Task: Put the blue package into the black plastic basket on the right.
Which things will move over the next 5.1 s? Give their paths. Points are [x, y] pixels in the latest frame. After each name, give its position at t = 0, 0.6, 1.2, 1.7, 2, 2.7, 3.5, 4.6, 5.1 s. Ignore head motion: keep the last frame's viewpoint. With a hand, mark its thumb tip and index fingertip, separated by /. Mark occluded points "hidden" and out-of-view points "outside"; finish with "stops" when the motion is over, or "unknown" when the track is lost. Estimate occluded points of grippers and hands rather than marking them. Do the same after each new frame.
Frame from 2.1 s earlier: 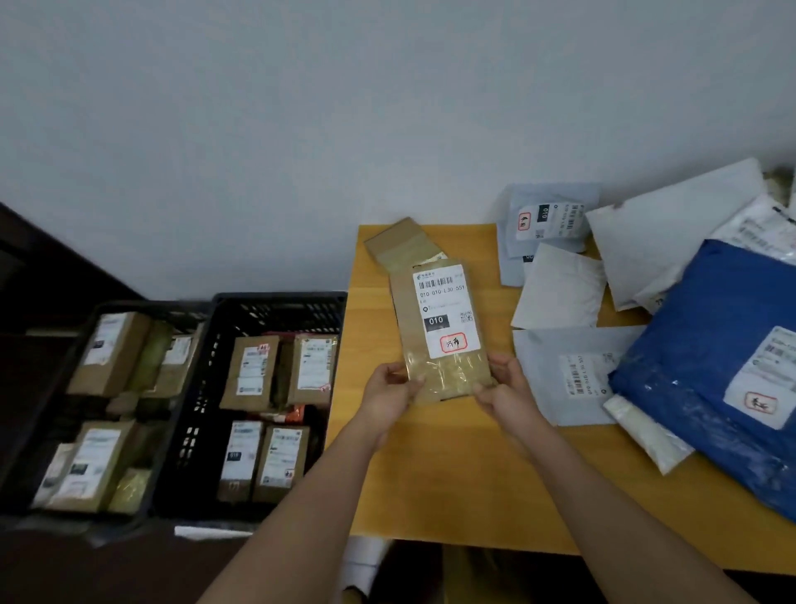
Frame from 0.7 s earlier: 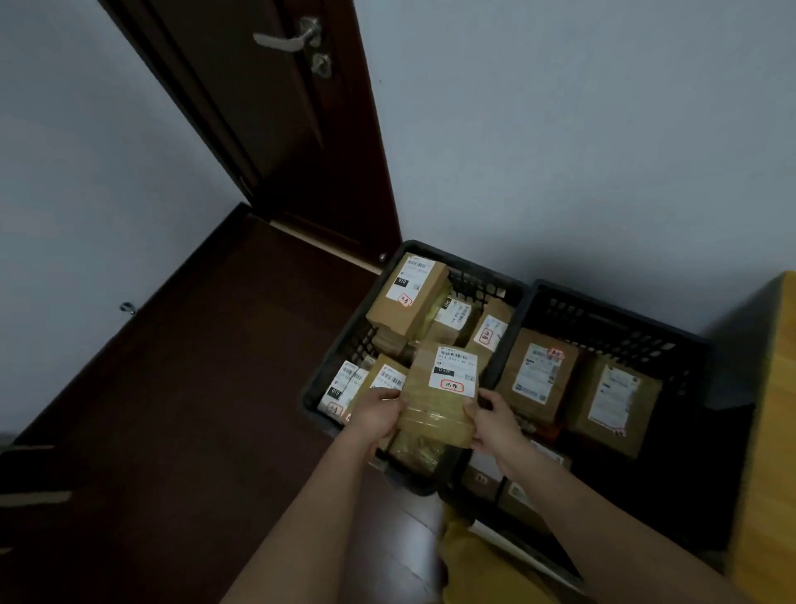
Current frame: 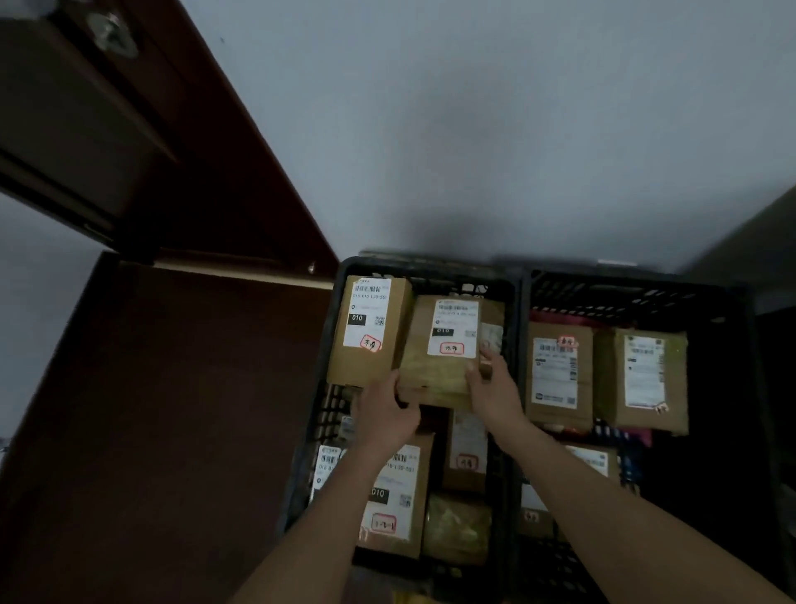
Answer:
taped cardboard box with 010 label: [444, 351] [435, 338] [433, 344] [436, 342] [434, 335] [435, 339] [438, 344] stops
left hand: [416, 396]/[408, 369] [408, 398]/[427, 355] [394, 380]/[409, 333] [432, 381]/[468, 344] [441, 377]/[468, 344] [427, 390]/[455, 342] [421, 406]/[451, 344] outside outside
right hand: [469, 363]/[482, 344] [452, 397]/[448, 349] [449, 379]/[468, 351] [452, 395]/[463, 354] [454, 411]/[467, 360] [459, 403]/[463, 357] [474, 415]/[468, 350] outside outside

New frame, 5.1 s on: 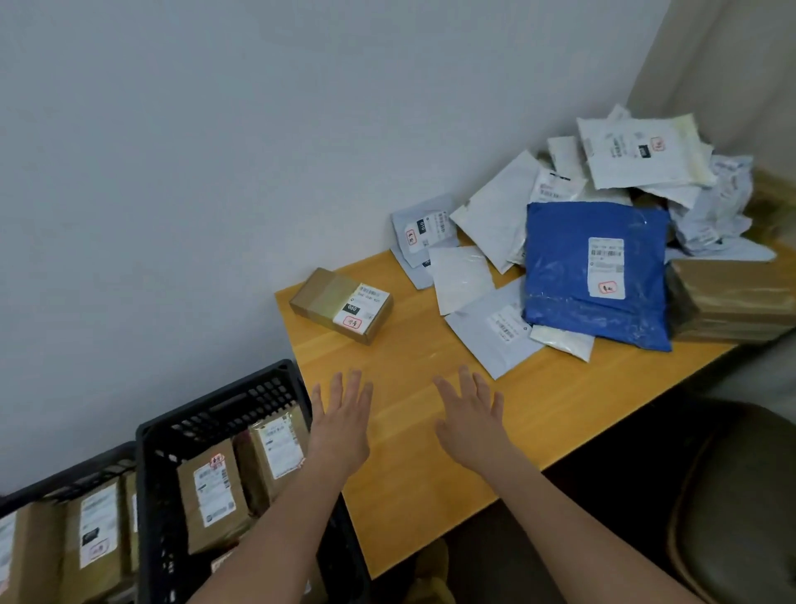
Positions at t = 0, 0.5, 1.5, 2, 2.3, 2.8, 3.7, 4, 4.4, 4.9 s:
cardboard box with 060 label: [341, 304] [341, 304] [392, 384] [327, 401] [234, 467] outside [112, 555] [120, 534] [123, 530] [123, 524]
left hand: [353, 422]/[366, 371] [358, 372]/[361, 324] [376, 416]/[367, 395] [332, 459]/[317, 449] [216, 577]/[205, 571] outside outside outside outside outside/[4, 594]
right hand: [437, 414]/[437, 370] [426, 380]/[413, 347] [423, 404]/[431, 365] [378, 425]/[358, 387] [279, 512]/[253, 463] outside [86, 594]/[105, 538] outside/[81, 534] [97, 595]/[87, 544] [76, 602]/[77, 535]

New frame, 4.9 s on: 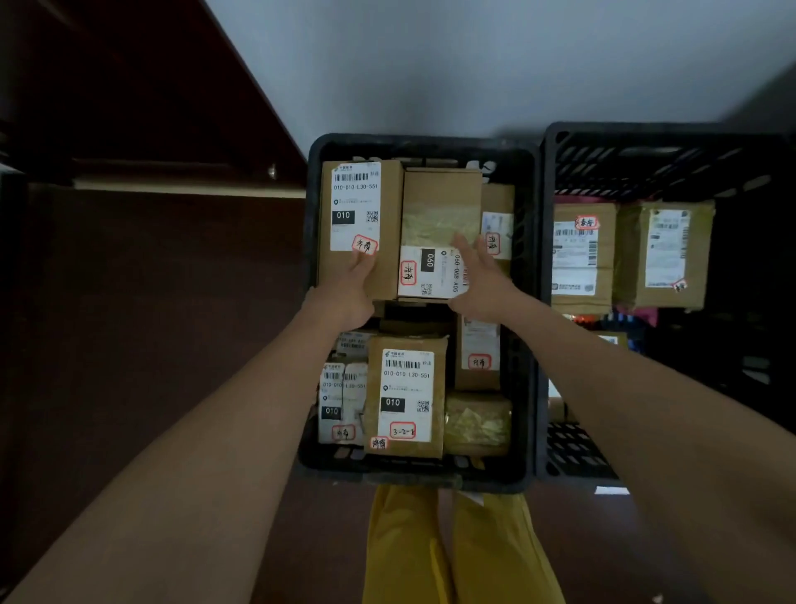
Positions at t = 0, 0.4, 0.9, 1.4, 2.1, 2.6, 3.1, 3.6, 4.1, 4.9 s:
cardboard box with 060 label: [439, 234] [459, 233] stops
left hand: [359, 307]/[371, 251] [381, 343]/[381, 288] outside unknown
right hand: [455, 305]/[455, 232] [488, 323]/[506, 227] outside unknown

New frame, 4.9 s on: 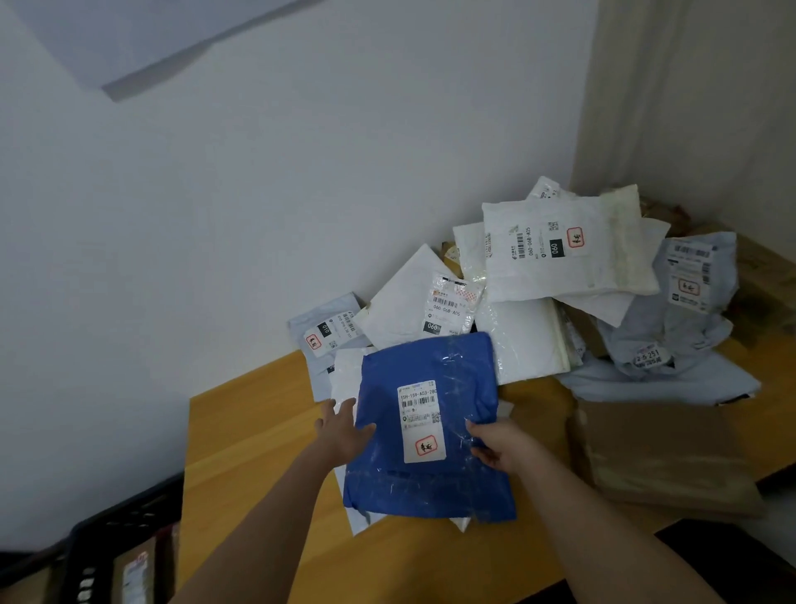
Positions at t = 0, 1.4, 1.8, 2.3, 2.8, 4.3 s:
blue plastic package: [429, 426] outside outside outside outside outside
left hand: [373, 420]/[351, 396] outside outside outside outside outside
right hand: [463, 424]/[469, 430] [207, 601]/[201, 601] outside outside/[45, 588] outside outside

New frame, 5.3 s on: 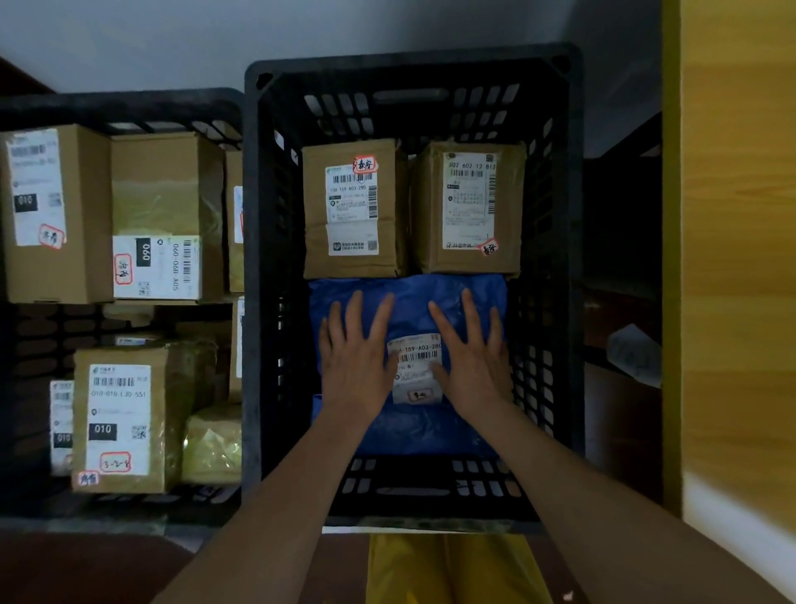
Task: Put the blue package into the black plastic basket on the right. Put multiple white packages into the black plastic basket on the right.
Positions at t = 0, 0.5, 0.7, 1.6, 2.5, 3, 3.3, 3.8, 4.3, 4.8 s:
left hand: [401, 355]/[387, 291] [375, 384]/[393, 310] [377, 388]/[388, 312] [678, 426]/[752, 230] outside outside outside outside outside outside
right hand: [434, 359]/[438, 298] [443, 385]/[419, 324] [443, 390]/[427, 322] [731, 444]/outside unknown

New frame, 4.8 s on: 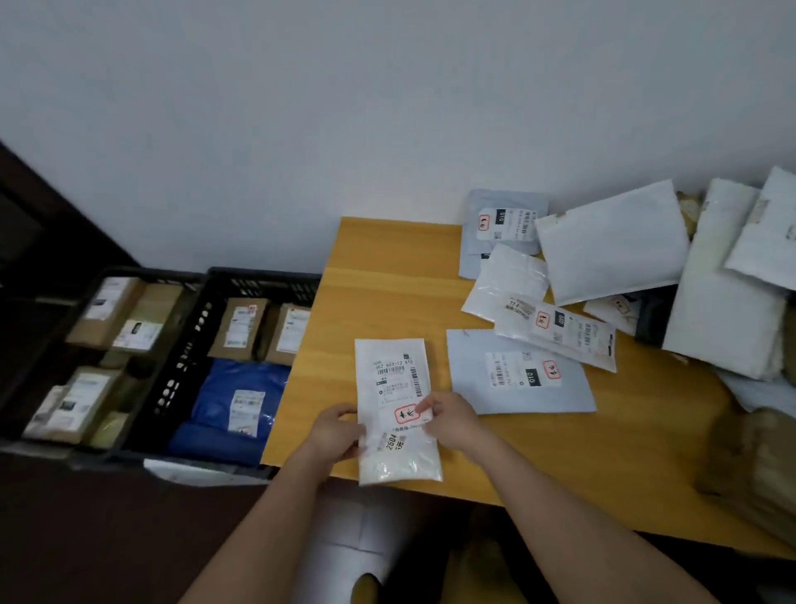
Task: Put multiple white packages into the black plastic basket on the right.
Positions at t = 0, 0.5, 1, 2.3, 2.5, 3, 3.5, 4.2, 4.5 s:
small white package: [396, 410] [208, 466] [173, 414] [270, 390] stops
pale gray-blue mailer envelope: [519, 372] [519, 372] [519, 372] [519, 372] [519, 372] [519, 372] [519, 372] [450, 364] [447, 369]
left hand: [358, 436]/[368, 419] [161, 493]/[171, 482] [140, 433]/[141, 441] [221, 408]/[231, 372] [220, 380]/[219, 341] [292, 348]/[305, 317] [418, 375]/[423, 348] [370, 335]/[363, 348] [372, 362]/[372, 396]
right hand: [430, 429]/[417, 415] [244, 465]/[235, 461] [203, 427]/[203, 430] [243, 420]/[245, 376] [248, 393]/[242, 347] [297, 377]/[334, 337] [449, 404]/[482, 381] [396, 395]/[394, 362] [440, 400]/[447, 368]

